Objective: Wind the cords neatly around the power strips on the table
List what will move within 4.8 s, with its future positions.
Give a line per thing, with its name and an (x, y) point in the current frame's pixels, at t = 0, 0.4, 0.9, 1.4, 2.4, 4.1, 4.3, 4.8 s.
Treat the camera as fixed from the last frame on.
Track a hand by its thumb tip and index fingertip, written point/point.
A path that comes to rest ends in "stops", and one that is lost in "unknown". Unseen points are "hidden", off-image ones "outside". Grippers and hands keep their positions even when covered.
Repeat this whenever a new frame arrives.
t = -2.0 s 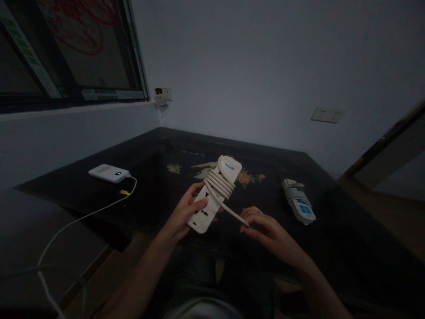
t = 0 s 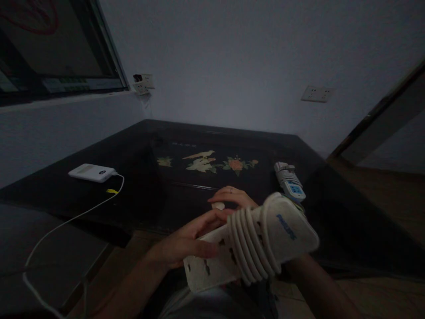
white Philips power strip with cord: (250, 247) (243, 247) (240, 243) (229, 196) (220, 185) (211, 221) stops
left hand: (218, 254)/(231, 227) (229, 260)/(231, 234) (233, 242)/(235, 227) (220, 211)/(222, 194) (220, 204)/(199, 177) unknown
right hand: (220, 210)/(212, 202) (226, 193)/(217, 191) (211, 212)/(212, 215) (219, 213)/(212, 221) (226, 213)/(235, 202) (232, 219)/(237, 211) (231, 221)/(236, 213) (230, 224)/(233, 217)

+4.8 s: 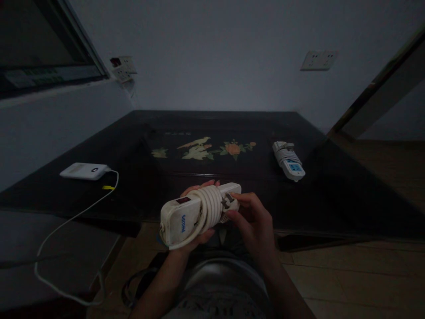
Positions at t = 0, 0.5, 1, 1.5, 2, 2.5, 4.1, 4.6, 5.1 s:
white Philips power strip with cord: (204, 209) (201, 209) (202, 208) (202, 204) (205, 201) (202, 200) (202, 207) (201, 204) (206, 200)
right hand: (226, 209)/(229, 201) (223, 211)/(225, 201) (221, 211)/(222, 204) (219, 206)/(224, 203) (226, 196)/(223, 191) (224, 197)/(218, 188) (218, 215)/(217, 195) (219, 209)/(219, 192) (219, 203)/(219, 192)

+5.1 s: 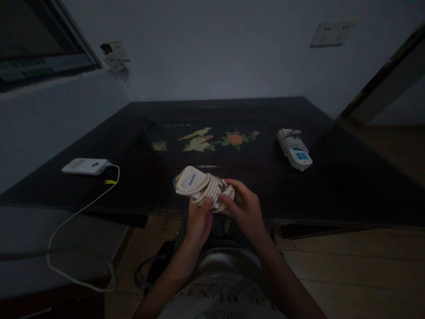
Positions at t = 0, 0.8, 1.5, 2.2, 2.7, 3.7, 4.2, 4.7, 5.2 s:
white Philips power strip with cord: (208, 191) (208, 193) (215, 194) (215, 192) (214, 192) (216, 192) (218, 193) (222, 196) (238, 188)
left hand: (211, 196)/(209, 179) (210, 202)/(209, 180) (204, 190)/(215, 184) (217, 195)/(213, 185) (219, 201)/(214, 185) (214, 190)/(213, 181) (216, 191)/(216, 182) (218, 194)/(220, 187) (232, 195)/(226, 178)
right hand: (221, 194)/(221, 182) (218, 204)/(220, 181) (221, 207)/(227, 183) (221, 206)/(229, 183) (221, 212)/(230, 186) (219, 211)/(230, 180) (222, 211)/(234, 182) (227, 212)/(238, 187) (241, 201)/(253, 180)

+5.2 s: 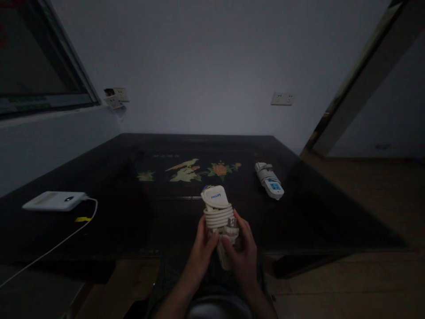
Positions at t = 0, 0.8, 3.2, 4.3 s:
white Philips power strip with cord: (220, 221) (244, 184) (255, 179) (253, 181)
left hand: (215, 229)/(211, 211) (248, 192)/(236, 178) (253, 189)/(248, 175) (214, 172)/(224, 171)
right hand: (224, 235)/(234, 212) (245, 207)/(249, 189) (255, 197)/(254, 186) (202, 177)/(198, 177)

